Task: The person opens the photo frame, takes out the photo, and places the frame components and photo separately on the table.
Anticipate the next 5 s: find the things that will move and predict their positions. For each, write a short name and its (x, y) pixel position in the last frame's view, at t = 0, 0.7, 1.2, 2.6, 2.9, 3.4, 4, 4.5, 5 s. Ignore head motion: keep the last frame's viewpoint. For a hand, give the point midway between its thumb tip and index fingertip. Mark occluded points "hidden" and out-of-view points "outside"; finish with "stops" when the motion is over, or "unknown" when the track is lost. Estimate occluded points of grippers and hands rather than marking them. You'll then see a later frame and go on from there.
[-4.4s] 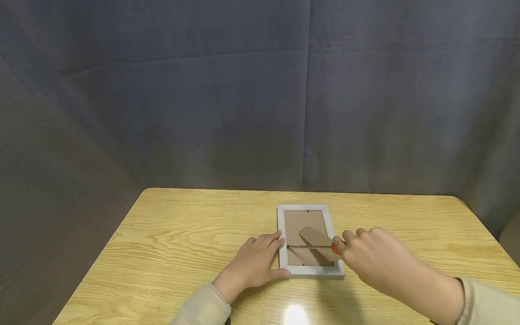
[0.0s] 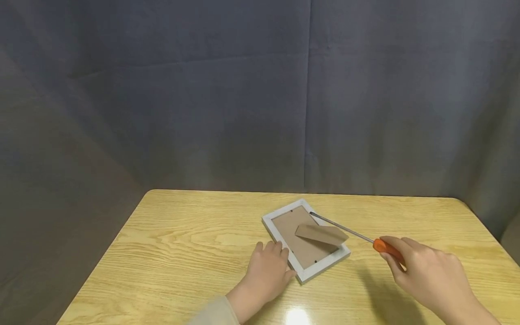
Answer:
orange-handled screwdriver: (371, 242) (372, 244) (371, 245) (380, 249) stops
left hand: (289, 255) (283, 233) (282, 224) (283, 234) (282, 237) (285, 242) (285, 244) (284, 233) (280, 233)
right hand: (375, 243) (377, 246) (377, 248) (382, 250) stops

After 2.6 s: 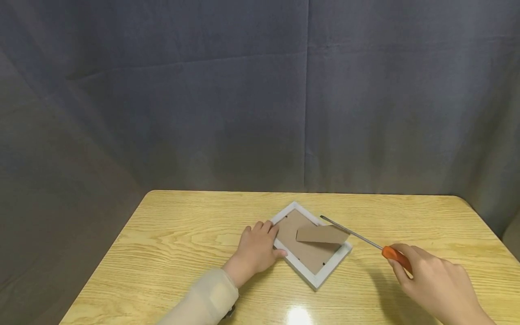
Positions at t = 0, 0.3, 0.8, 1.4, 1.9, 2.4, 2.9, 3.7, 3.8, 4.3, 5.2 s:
orange-handled screwdriver: (380, 248) (380, 249) (380, 248) (382, 249) (381, 251) (380, 250) (381, 250) (382, 251) (382, 251) (376, 252) (355, 248)
left hand: (283, 234) (282, 236) (285, 242) (285, 244) (284, 233) (280, 233) (281, 235) (287, 246) (287, 247) (286, 249) (280, 244)
right hand: (382, 250) (382, 251) (382, 250) (384, 252) (385, 253) (383, 252) (385, 252) (385, 253) (385, 252) (381, 254) (358, 249)

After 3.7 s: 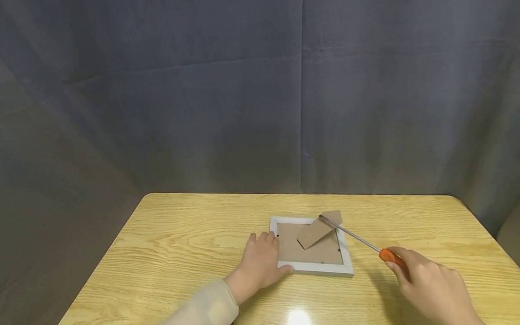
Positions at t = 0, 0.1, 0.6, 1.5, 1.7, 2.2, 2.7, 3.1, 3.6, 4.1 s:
orange-handled screwdriver: (378, 251) (378, 251) (372, 252) (351, 248) (347, 249) (342, 249) (338, 245) (336, 243) (335, 235) (328, 224)
right hand: (381, 253) (381, 252) (377, 253) (355, 249) (348, 250) (346, 251) (342, 247) (340, 243) (340, 235) (337, 225)

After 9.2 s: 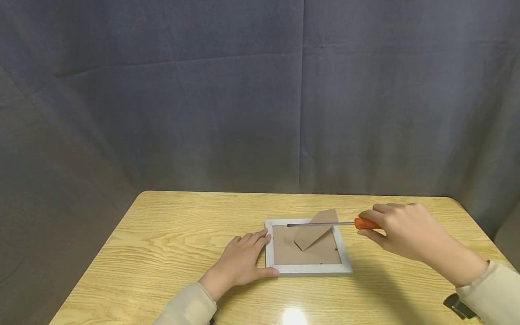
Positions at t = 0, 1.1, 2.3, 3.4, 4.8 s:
orange-handled screwdriver: (352, 223) (376, 229) (378, 236) (378, 237) (380, 240)
right hand: (357, 224) (380, 231) (383, 237) (383, 239) (384, 243)

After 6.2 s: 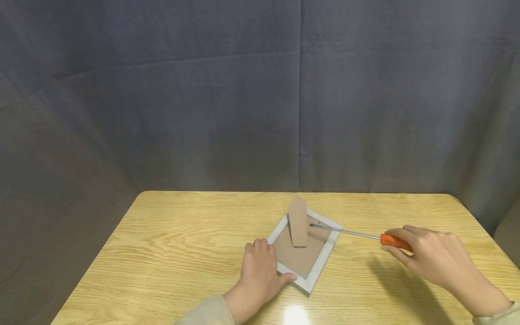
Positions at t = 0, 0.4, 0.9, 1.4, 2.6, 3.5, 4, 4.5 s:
white photo frame with cardboard stand: (301, 247) (301, 248) (301, 247) (301, 247) (302, 247) (308, 250) (312, 251) (315, 250)
orange-handled screwdriver: (378, 237) (377, 238) (380, 240) (381, 241) (379, 241) (376, 241) (369, 242) (363, 242)
left hand: (279, 261) (279, 256) (281, 246) (276, 244) (281, 250) (289, 258) (294, 264) (296, 265)
right hand: (381, 240) (380, 240) (382, 243) (383, 244) (383, 243) (379, 245) (371, 244) (365, 244)

